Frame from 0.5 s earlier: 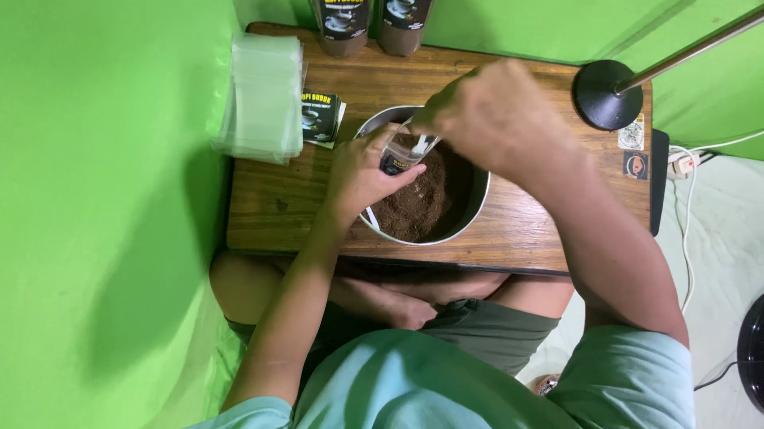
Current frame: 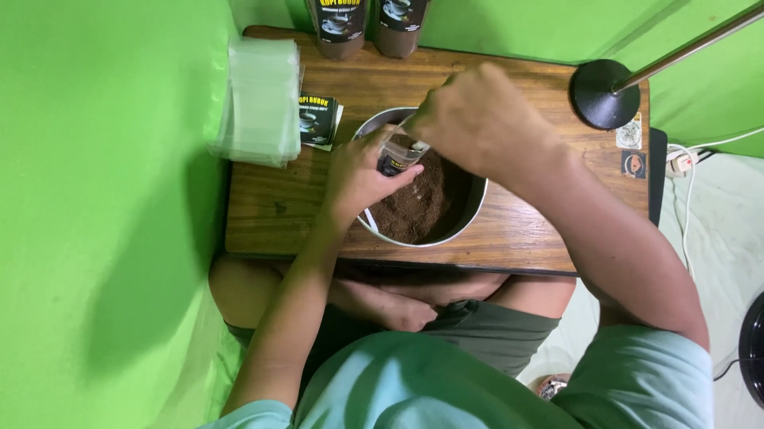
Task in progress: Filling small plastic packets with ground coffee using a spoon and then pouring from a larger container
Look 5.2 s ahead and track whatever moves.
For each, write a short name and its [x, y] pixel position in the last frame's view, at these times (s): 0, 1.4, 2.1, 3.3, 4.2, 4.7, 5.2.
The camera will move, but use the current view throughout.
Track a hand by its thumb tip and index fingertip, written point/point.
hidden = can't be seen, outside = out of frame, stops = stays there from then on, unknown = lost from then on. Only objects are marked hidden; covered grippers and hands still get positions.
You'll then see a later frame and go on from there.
white plastic spoon: [419, 143] [401, 137] [407, 148] [398, 148] hidden hidden [403, 154]
right hand: [453, 121]/[457, 129] [436, 106]/[429, 116] [441, 129]/[419, 130] [441, 110]/[407, 122] [445, 122]/[452, 131] [434, 134]/[425, 136] [420, 135]/[415, 141]

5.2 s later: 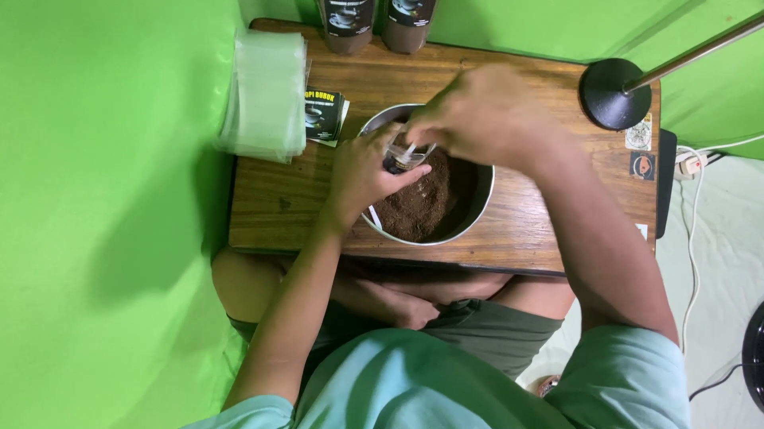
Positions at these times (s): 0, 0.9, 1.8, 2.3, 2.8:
white plastic spoon: [409, 150] [418, 142] [411, 122] [411, 125] hidden
right hand: [427, 131]/[422, 137] [449, 122]/[436, 128] [441, 97]/[429, 105] [432, 116]/[424, 123] [439, 97]/[408, 104]

